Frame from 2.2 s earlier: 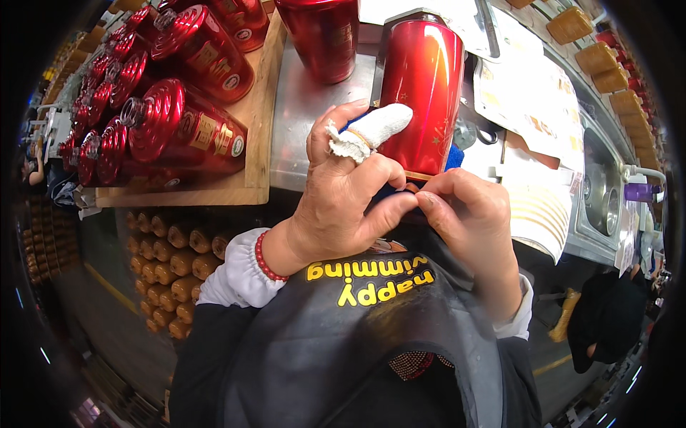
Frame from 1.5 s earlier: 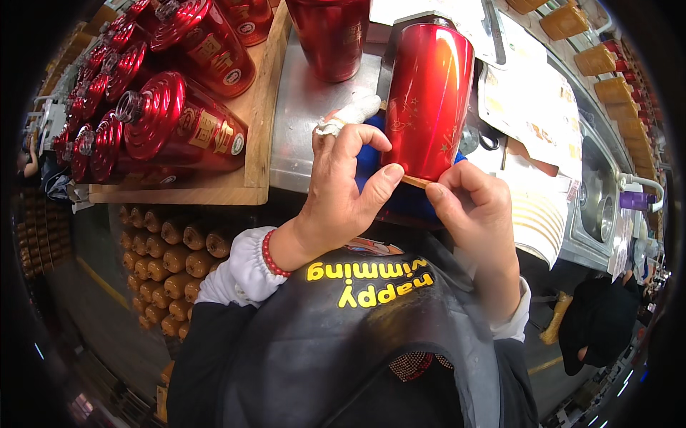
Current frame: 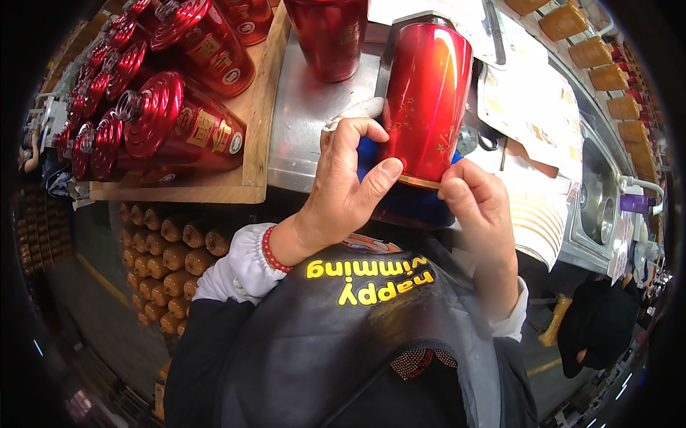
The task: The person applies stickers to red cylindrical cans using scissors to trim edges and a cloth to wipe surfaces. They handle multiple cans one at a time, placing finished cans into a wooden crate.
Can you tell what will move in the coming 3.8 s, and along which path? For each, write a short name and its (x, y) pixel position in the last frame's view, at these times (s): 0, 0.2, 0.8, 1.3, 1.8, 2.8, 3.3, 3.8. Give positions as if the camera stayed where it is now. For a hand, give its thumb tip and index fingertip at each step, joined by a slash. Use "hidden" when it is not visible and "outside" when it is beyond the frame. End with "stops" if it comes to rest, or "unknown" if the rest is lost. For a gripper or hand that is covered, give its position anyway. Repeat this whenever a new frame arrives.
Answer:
thin gold sticker strip: (418, 182) (412, 180) (404, 178) (410, 180) (416, 181) stops
left hand: (393, 162)/(381, 135) (392, 161)/(381, 135) (416, 180)/(383, 127) (393, 162)/(378, 128) (404, 171)/(379, 127) stops
right hand: (434, 182)/(445, 197) (428, 182)/(445, 198) (428, 184)/(444, 197) (425, 183)/(443, 197) (427, 182)/(443, 196) (427, 182)/(443, 198) (428, 184)/(444, 199) (425, 200)/(446, 210)

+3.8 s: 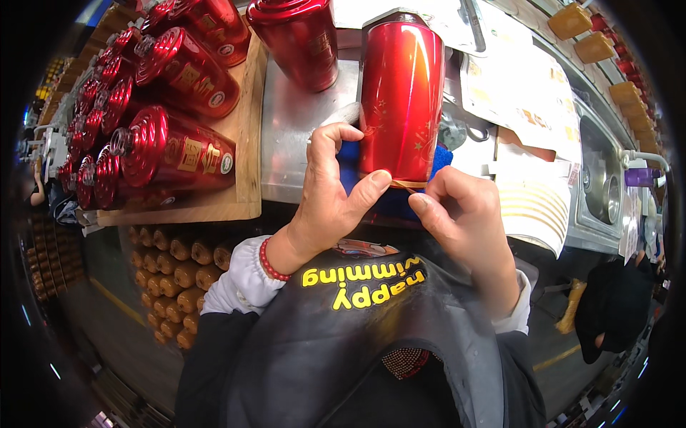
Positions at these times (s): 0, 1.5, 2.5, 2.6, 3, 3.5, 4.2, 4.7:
left hand: (386, 177)/(357, 134) (372, 166)/(351, 134) (377, 166)/(354, 134) unknown
right hand: (412, 200)/(435, 208) (416, 181)/(435, 198) (422, 183)/(440, 200) unknown

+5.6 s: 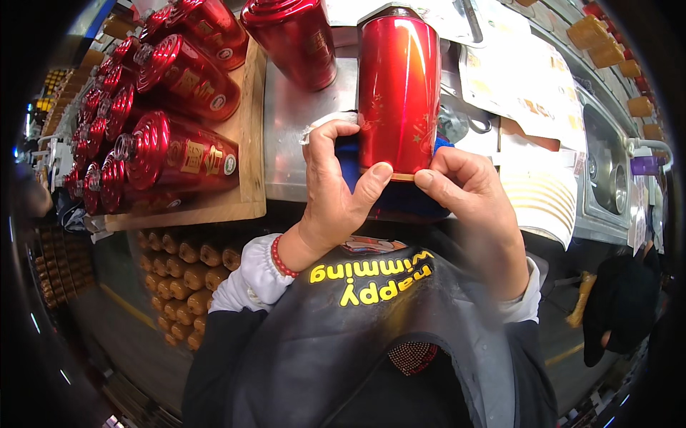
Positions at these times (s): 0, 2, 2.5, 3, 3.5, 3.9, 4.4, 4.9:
thin gold sticker strip: (403, 177) (417, 176) (414, 179) (418, 178) stops
black-handled scissors: (472, 120) (472, 120) (472, 120) (472, 120) (472, 120) (472, 120) (475, 126) (475, 164)
left hand: (389, 167)/(351, 125) (367, 194)/(385, 205) (366, 196)/(379, 205) (394, 171)/(372, 125) (390, 169)/(369, 117) (388, 169)/(367, 115) (393, 170)/(369, 111) (380, 158)/(369, 112)
right hand: (417, 176)/(434, 192) (449, 195)/(450, 180) (469, 198)/(467, 174) (482, 131)/(481, 123) (480, 135)/(482, 117) (479, 131)/(486, 128) (480, 151)/(488, 145) (485, 175)/(489, 169)

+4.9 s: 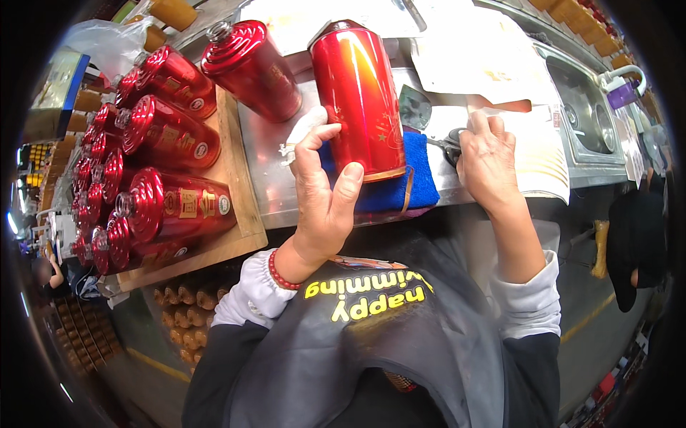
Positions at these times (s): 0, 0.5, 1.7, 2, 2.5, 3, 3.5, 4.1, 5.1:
black-handled scissors: (448, 146) (494, 172) (417, 231) (420, 231) (422, 231) (420, 226) (407, 231) stops
left hand: (355, 165)/(334, 126) (365, 175)/(331, 126) (368, 174)/(335, 126) stops
right hand: (466, 155)/(468, 147) (471, 207)/(482, 200) (414, 275)/(441, 255) (415, 272)/(442, 256) (417, 274)/(446, 258) (419, 272)/(447, 252) (404, 274)/(431, 256) (399, 267)/(426, 255) (402, 262)/(425, 253)

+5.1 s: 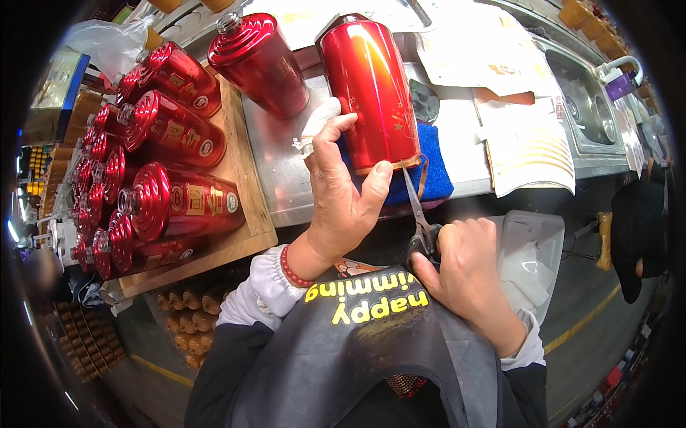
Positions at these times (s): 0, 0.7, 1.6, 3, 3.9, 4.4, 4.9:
black-handled scissors: (422, 224) (464, 161) (439, 150) (447, 151) (451, 149) (444, 148) (442, 149)
left hand: (385, 167)/(349, 117) (375, 197)/(393, 197) (377, 170)/(356, 139) (347, 157)/(338, 128) (378, 158)/(340, 123) (379, 163)/(335, 119) (381, 171)/(337, 124)
right hand: (417, 257)/(440, 247) (458, 185)/(480, 196) (442, 170)/(461, 163) (450, 166)/(466, 159) (452, 162)/(468, 157) (446, 166)/(464, 158) (446, 167)/(462, 159)

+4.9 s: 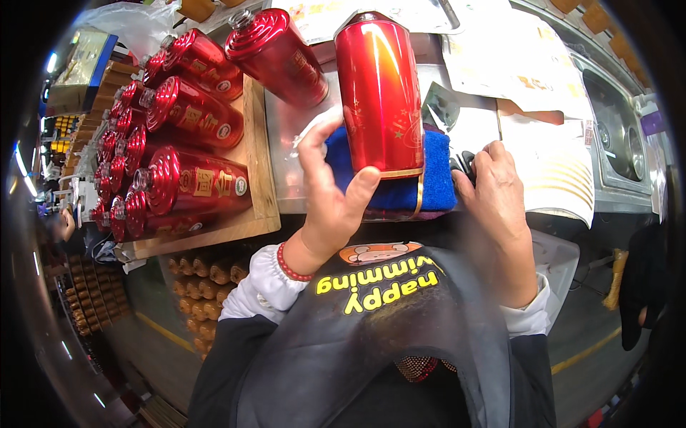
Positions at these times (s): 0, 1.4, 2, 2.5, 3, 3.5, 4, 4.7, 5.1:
black-handled scissors: (458, 158) (413, 240) (411, 246) (417, 248) (410, 244) (409, 236) stops
left hand: (381, 175)/(344, 124) (384, 169)/(359, 122) unknown
right hand: (460, 177)/(478, 171) (404, 290)/(427, 270) (405, 290)/(416, 278) (416, 289)/(406, 282) (401, 286)/(407, 278) (394, 277)/(419, 270) (396, 275)/(423, 271) stops

